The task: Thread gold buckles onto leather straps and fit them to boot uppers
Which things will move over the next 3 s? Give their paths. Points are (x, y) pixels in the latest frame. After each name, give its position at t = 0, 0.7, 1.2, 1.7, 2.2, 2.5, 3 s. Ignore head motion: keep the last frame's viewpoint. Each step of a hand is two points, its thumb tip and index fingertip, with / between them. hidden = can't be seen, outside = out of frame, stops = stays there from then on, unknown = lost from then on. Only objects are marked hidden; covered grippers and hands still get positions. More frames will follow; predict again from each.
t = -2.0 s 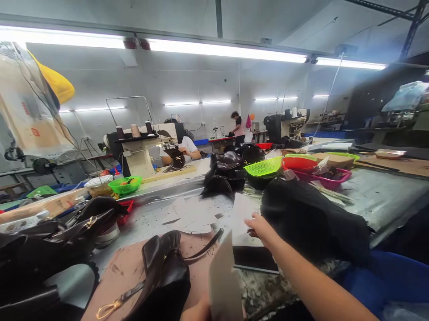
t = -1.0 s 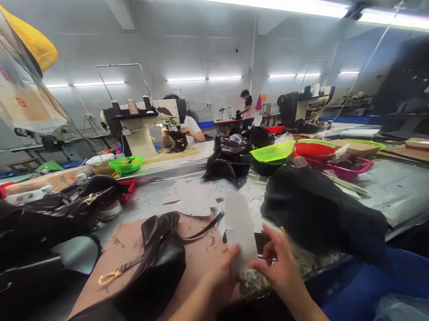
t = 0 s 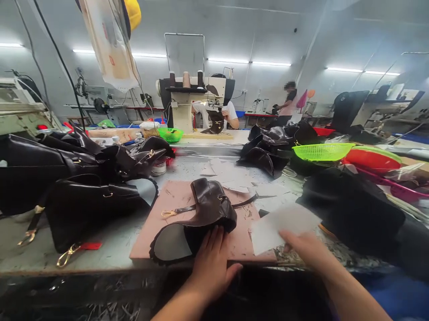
dark leather boot upper with straps and gold clasp: (203, 218) (198, 224) (210, 215) (215, 212) stops
white insert sheet: (283, 226) (284, 230) (220, 228) (228, 224) stops
left hand: (239, 262)/(230, 235) (241, 262)/(229, 235) (235, 273)/(228, 237) (229, 267)/(224, 238) (225, 262)/(224, 240) (222, 267)/(223, 250) (222, 271)/(224, 249)
right hand: (275, 231)/(269, 233) (264, 237)/(262, 248) (225, 225)/(216, 202) (237, 226)/(232, 203) (233, 227)/(233, 206) (237, 228)/(233, 205) (239, 224)/(232, 201)

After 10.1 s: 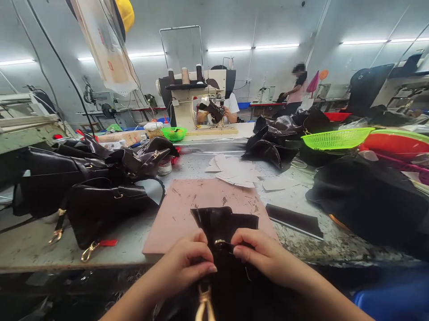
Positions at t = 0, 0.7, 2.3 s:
dark leather boot upper with straps and gold clasp: (227, 250) (224, 263) (221, 254)
left hand: (215, 269)/(216, 275) (195, 265)/(194, 259) (219, 276)/(222, 264)
right hand: (233, 246)/(236, 254) (235, 276)/(231, 287) (233, 271)/(229, 282)

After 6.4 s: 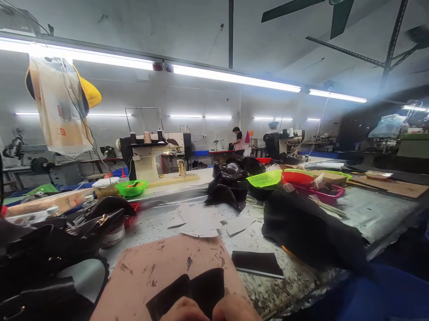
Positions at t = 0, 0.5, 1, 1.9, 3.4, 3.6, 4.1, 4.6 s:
dark leather boot upper with straps and gold clasp: hidden (189, 301) (195, 311) outside outside outside outside outside

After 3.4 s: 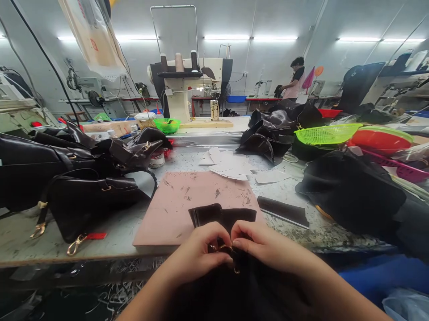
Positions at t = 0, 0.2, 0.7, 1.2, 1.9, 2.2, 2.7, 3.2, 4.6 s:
dark leather boot upper with straps and gold clasp: (225, 241) (225, 239) (226, 237) (227, 241) (230, 240) (229, 242) (229, 243) (228, 244) (218, 261)
left hand: (228, 259)/(229, 252) (226, 257)/(226, 250) (223, 247)/(224, 246) (225, 254)/(221, 267) (226, 261)/(224, 269) (227, 264)/(228, 272) (223, 263)/(222, 275) (222, 268)/(219, 280) (230, 226)/(225, 224)
right hand: (236, 241)/(233, 247) (239, 243)/(234, 248) (237, 241)/(231, 246) (239, 257)/(229, 251) (239, 248)/(235, 254) (240, 251)/(232, 254) (234, 253)/(231, 252) (239, 256)/(234, 248) (249, 244)/(238, 243)

